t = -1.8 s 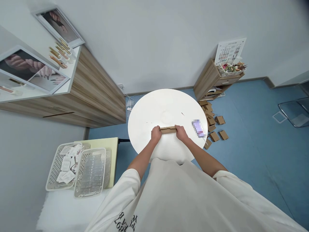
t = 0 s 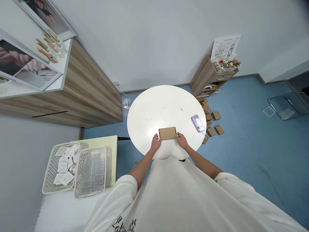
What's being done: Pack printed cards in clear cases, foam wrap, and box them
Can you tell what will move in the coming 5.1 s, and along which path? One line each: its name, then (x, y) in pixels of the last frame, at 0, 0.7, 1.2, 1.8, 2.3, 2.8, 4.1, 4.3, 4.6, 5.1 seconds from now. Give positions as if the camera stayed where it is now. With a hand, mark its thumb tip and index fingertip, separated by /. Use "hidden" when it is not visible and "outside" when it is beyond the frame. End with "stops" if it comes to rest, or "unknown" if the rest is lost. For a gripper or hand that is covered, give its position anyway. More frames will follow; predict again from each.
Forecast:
small brown cardboard box: (168, 133) (170, 133) (199, 126) (233, 112) hidden hidden hidden hidden hidden hidden
left hand: (161, 139)/(158, 134) (167, 140)/(166, 135) (196, 132)/(193, 125) (224, 124)/(221, 116) (210, 129)/(206, 122) (189, 138)/(186, 131) (127, 172)/(124, 166) (115, 174)/(114, 167) (95, 176)/(94, 168) (92, 175)/(90, 165)
right hand: (177, 136)/(177, 133) (178, 138)/(177, 134) (210, 130)/(208, 127) (235, 125)/(232, 122) (221, 128)/(217, 126) (202, 134)/(199, 132) (140, 157)/(137, 157) (129, 158)/(127, 156) (109, 162)/(107, 162) (98, 167)/(97, 164)

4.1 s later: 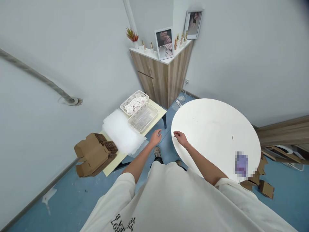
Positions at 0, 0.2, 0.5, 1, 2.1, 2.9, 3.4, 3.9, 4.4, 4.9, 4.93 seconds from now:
clear plastic hinged case: hidden hidden hidden (148, 117) (151, 113) (196, 133) (203, 145) stops
left hand: (161, 135)/(162, 130) (155, 129)/(157, 125) (145, 120)/(148, 116) (143, 119)/(146, 113) (145, 111)/(147, 108) (193, 132)/(195, 131) (201, 145)/(203, 143) stops
right hand: (175, 135)/(173, 133) (169, 128)/(168, 127) (157, 120)/(155, 119) (149, 118)/(148, 116) (153, 110)/(153, 110) (200, 136)/(200, 132) (207, 149)/(206, 145) (208, 147)/(205, 146) (209, 147)/(205, 147) (208, 150)/(205, 147) (208, 150)/(205, 146)

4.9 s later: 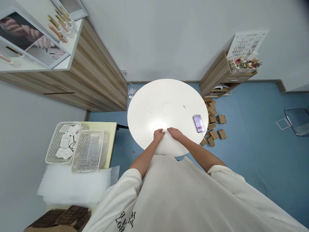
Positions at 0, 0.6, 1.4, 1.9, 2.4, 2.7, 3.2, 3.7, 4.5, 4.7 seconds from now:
small printed card: hidden hidden hidden hidden hidden hidden (47, 141) (41, 134) (140, 131) (154, 131)
left hand: (166, 133)/(163, 130) (163, 139)/(161, 134) (157, 137)/(157, 133) (131, 138)/(131, 134) (84, 140)/(85, 135) (66, 138)/(67, 135) (68, 136)/(68, 134) (64, 132)/(64, 128) (142, 127)/(143, 128) (153, 129)/(154, 129)
right hand: (171, 134)/(168, 132) (173, 136)/(171, 133) (171, 135)/(167, 132) (141, 133)/(137, 132) (96, 137)/(92, 137) (80, 137)/(76, 137) (82, 134)/(79, 134) (86, 133)/(84, 132) (150, 127)/(150, 124) (161, 130)/(161, 127)

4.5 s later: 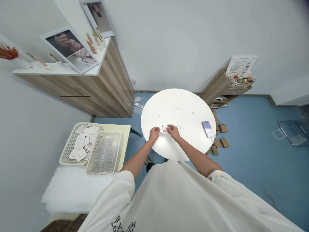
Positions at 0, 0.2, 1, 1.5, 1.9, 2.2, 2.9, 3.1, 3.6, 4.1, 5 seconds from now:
clear plastic hinged case: (178, 129) (178, 129) (178, 129) (178, 129) (178, 134) (178, 132) (177, 134) (176, 134) (176, 135) (175, 134) (164, 131)
small printed card: (164, 130) (173, 130) (178, 136) (178, 137) (164, 131) stops
left hand: (159, 129)/(160, 130) (169, 131)/(170, 132) (176, 140)/(174, 136) (175, 134)/(174, 131) (176, 131)/(175, 127) (176, 130)/(173, 125) (174, 139)/(175, 134) (174, 144)/(177, 140) (172, 147)/(174, 143) (171, 146)/(174, 143) (159, 146)/(163, 136)
right hand: (168, 129)/(167, 126) (177, 132)/(177, 129) (182, 138)/(181, 136) (184, 134)/(182, 132) (183, 131)/(182, 127) (183, 128)/(182, 126) (182, 139)/(180, 135) (182, 144)/(179, 137) (182, 146)/(178, 138) (180, 145)/(177, 137) (169, 145)/(168, 136)

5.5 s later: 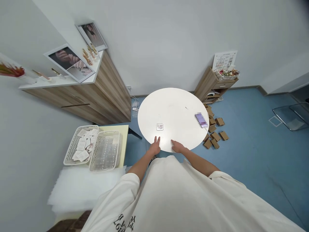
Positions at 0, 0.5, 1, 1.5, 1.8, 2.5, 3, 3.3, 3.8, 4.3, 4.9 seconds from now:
white foam wrap sheet: hidden hidden (95, 182) (95, 182) (94, 182) (92, 189) (94, 190) (123, 172) (156, 142) (166, 134) (165, 132)
left hand: (159, 148)/(160, 137) (164, 163)/(163, 153) (138, 182)/(137, 171) (116, 201)/(117, 190) (114, 201)/(115, 191) (109, 212)/(111, 198) (108, 203)/(107, 192) (128, 183)/(127, 172) (154, 148)/(152, 141) (164, 144)/(162, 139) (164, 140)/(163, 133)
right hand: (173, 147)/(171, 140) (175, 155)/(172, 149) (149, 171)/(146, 165) (126, 191)/(123, 186) (127, 191)/(125, 185) (102, 196)/(104, 190) (113, 184)/(107, 180) (142, 161)/(138, 153) (172, 129)/(171, 124) (183, 127)/(182, 122) (183, 136)/(179, 132)

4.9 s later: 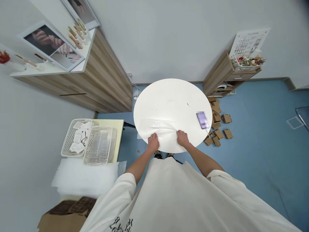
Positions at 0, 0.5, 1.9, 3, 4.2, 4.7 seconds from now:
clear plastic hinged case: (157, 124) (156, 124) (156, 126) (172, 127) (172, 126) hidden
small printed card: hidden (156, 124) (156, 126) (172, 127) (172, 126) hidden
white foam wrap sheet: (161, 131) (166, 122) (167, 126) (172, 123) stops
left hand: (157, 141)/(158, 132) (162, 132)/(165, 125) (152, 130)/(155, 125) (169, 131)/(173, 127) (167, 129)/(168, 128) (169, 133)/(173, 128)
right hand: (179, 138)/(176, 132) (180, 139)/(179, 138) (174, 141)/(175, 134) (182, 140)/(178, 137) (181, 131)/(179, 130) (181, 127)/(180, 128)

